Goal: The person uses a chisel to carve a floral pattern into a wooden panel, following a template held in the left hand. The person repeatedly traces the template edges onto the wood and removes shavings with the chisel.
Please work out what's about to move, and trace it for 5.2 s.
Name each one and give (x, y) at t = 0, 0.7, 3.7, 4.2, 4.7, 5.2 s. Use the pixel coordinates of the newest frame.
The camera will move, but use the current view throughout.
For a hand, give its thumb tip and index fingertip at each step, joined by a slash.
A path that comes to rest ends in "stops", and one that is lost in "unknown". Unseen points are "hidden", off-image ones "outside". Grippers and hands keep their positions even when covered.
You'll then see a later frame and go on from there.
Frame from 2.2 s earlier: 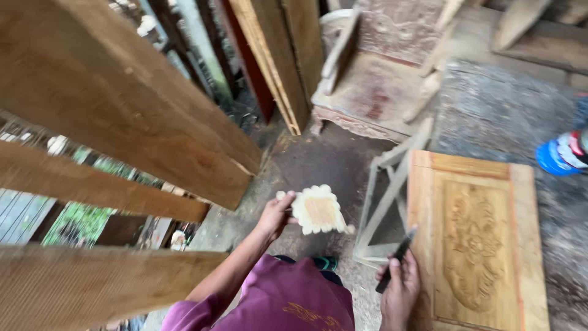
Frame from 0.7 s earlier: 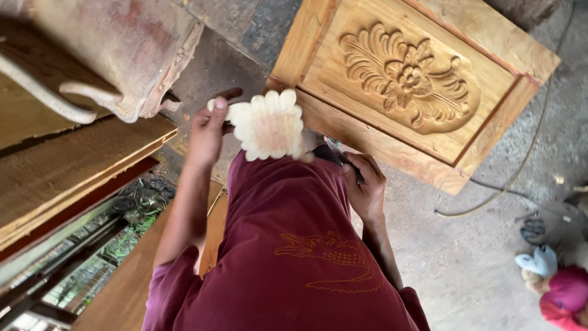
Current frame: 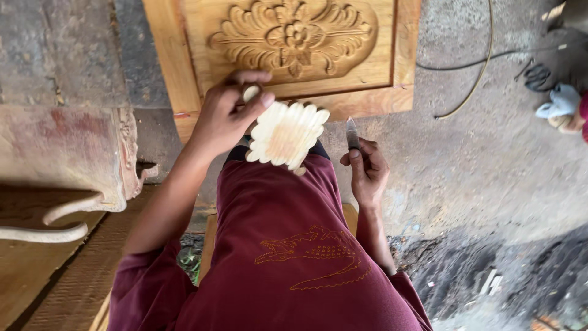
pale scalloped wooden plate: (287, 134) (319, 79) hidden hidden hidden (365, 73)
black-handled carving knife: (354, 144) (387, 118) (376, 123) (377, 124) (395, 133) (453, 142)
left hand: (271, 97)/(256, 106) (310, 41)/(287, 33) unknown
right hand: (353, 145)/(353, 134) (387, 121)/(386, 113) (382, 125)/(383, 117) (384, 127)/(385, 119) (403, 134)/(402, 131) (456, 145)/(456, 143)

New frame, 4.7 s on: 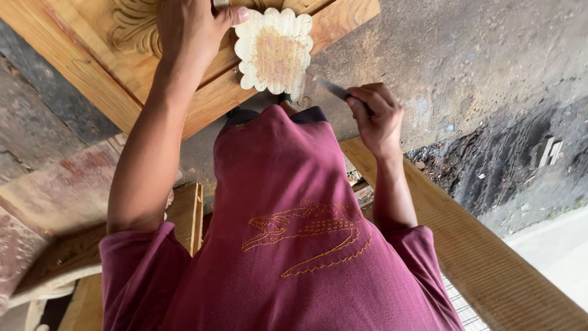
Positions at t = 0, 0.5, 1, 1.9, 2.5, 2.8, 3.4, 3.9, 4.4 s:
pale scalloped wooden plate: hidden (279, 27) (181, 75) (233, 147) (328, 177) (347, 172) (248, 170) (249, 144) (245, 126)
black-handled carving knife: (340, 93) (421, 82) (425, 28) outside outside outside outside (269, 34) (266, 46)
right hand: (349, 91)/(348, 87) (425, 86)/(424, 82) (433, 33)/(431, 30) outside outside outside outside (287, 12)/(267, 32) (286, 21)/(267, 42)

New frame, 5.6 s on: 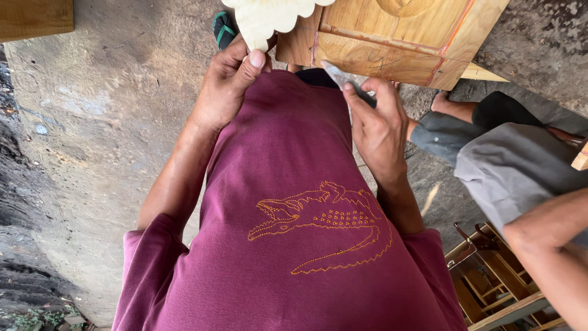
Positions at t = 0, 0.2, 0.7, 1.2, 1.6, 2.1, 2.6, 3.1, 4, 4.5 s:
pale scalloped wooden plate: (271, 9) (272, 11) (273, 11) (270, 10) (268, 8) (245, 1) outside (180, 8) outside outside
black-handled carving knife: (345, 83) (338, 68) (331, 77) (326, 80) (337, 76) (359, 73) (388, 76) (406, 74) (389, 59) (372, 59)
left hand: (260, 54)/(270, 67) (262, 55)/(270, 69) (261, 55)/(268, 70) (260, 59)/(267, 70) (259, 60)/(267, 70) (251, 52)/(265, 33) (234, 37)/(243, 14) (209, 30)/(211, 7) outside outside
right hand: (349, 98)/(344, 83) (351, 92)/(344, 72) (342, 97)/(333, 78) (347, 94)/(337, 79) (354, 81)/(347, 66) (371, 83)/(371, 71) (399, 85)/(404, 76) (417, 84)/(424, 74) (400, 78)/(404, 66) (392, 75)/(391, 62)

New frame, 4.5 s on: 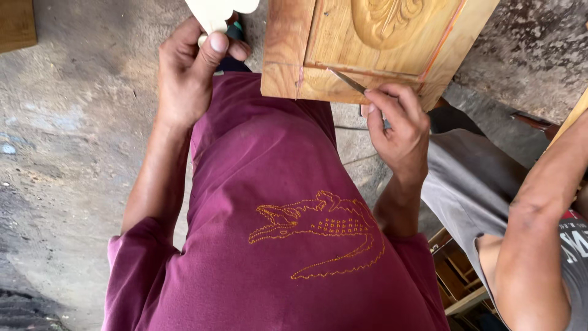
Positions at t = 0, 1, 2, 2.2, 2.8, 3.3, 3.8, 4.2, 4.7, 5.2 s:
pale scalloped wooden plate: (219, 7) (218, 31) (214, 24) (211, 25) (207, 23) (201, 22) stops
black-handled carving knife: (356, 85) (268, 54) (274, 58) (267, 58) (314, 66) (321, 65) (330, 62) (329, 63) (321, 71) (317, 70)
left hand: (221, 30)/(232, 26) (181, 85)/(173, 95) (178, 80)/(175, 62) (177, 80)/(174, 61) (172, 76)/(173, 57) (161, 72)/(167, 58) (163, 72)/(168, 58) (163, 74)/(168, 59) stops
right hand: (374, 99)/(373, 88) (295, 77)/(287, 61) (291, 76)/(282, 56) (287, 75)/(278, 53) (337, 84)/(329, 68) (343, 87)/(331, 70) (344, 79)/(332, 64) (348, 81)/(330, 65) (339, 92)/(328, 75) (335, 91)/(324, 73)

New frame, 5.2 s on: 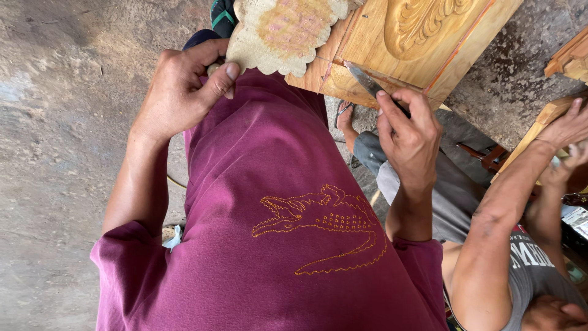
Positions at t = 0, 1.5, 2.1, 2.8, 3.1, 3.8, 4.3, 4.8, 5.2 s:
black-handled carving knife: (373, 87) (385, 86) (409, 78) (377, 89) (377, 89) (373, 87) (376, 88) (374, 87) (403, 82)
left hand: (237, 66)/(240, 49) (241, 55)/(235, 51) (239, 55)/(233, 49) (239, 56)/(233, 50) (240, 57)/(234, 51) (241, 57)/(235, 49) (244, 58)/(237, 51) (248, 60)/(243, 52) (250, 63)/(244, 51)
right hand: (383, 110)/(381, 92) (396, 101)/(393, 87) (412, 98)/(411, 86) (389, 108)/(388, 96) (387, 109)/(387, 96) (384, 108)/(383, 94) (387, 110)/(386, 93) (391, 103)/(390, 90) (398, 99)/(401, 84)

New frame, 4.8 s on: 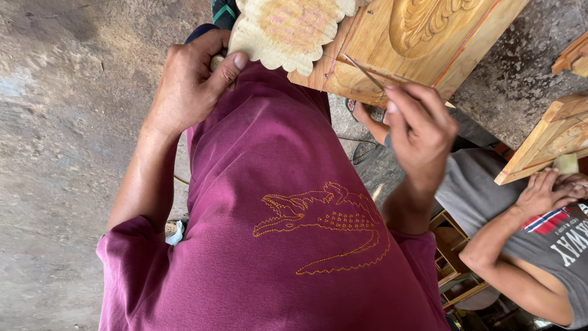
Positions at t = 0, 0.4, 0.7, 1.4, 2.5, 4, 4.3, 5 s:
pale scalloped wooden plate: (292, 24) (295, 25) (293, 25) (294, 27) (294, 31) (294, 30) (297, 29) (312, 31)
black-handled carving knife: (375, 82) (404, 76) (389, 86) (383, 86) (377, 84) (385, 89) (387, 90) (358, 69)
left hand: (246, 55)/(241, 47) (248, 58)/(241, 47) (248, 54)/(241, 42) (248, 54)/(241, 44) (250, 57)/(242, 44) (249, 56)/(242, 45) (248, 58)/(245, 54) (262, 64)/(255, 55)
right hand: (392, 98)/(391, 85) (399, 94)/(402, 79) (399, 107)/(402, 93) (373, 108)/(391, 94) (361, 110)/(382, 94) (389, 115)/(394, 97) (402, 112)/(402, 102) (372, 91)/(368, 73)

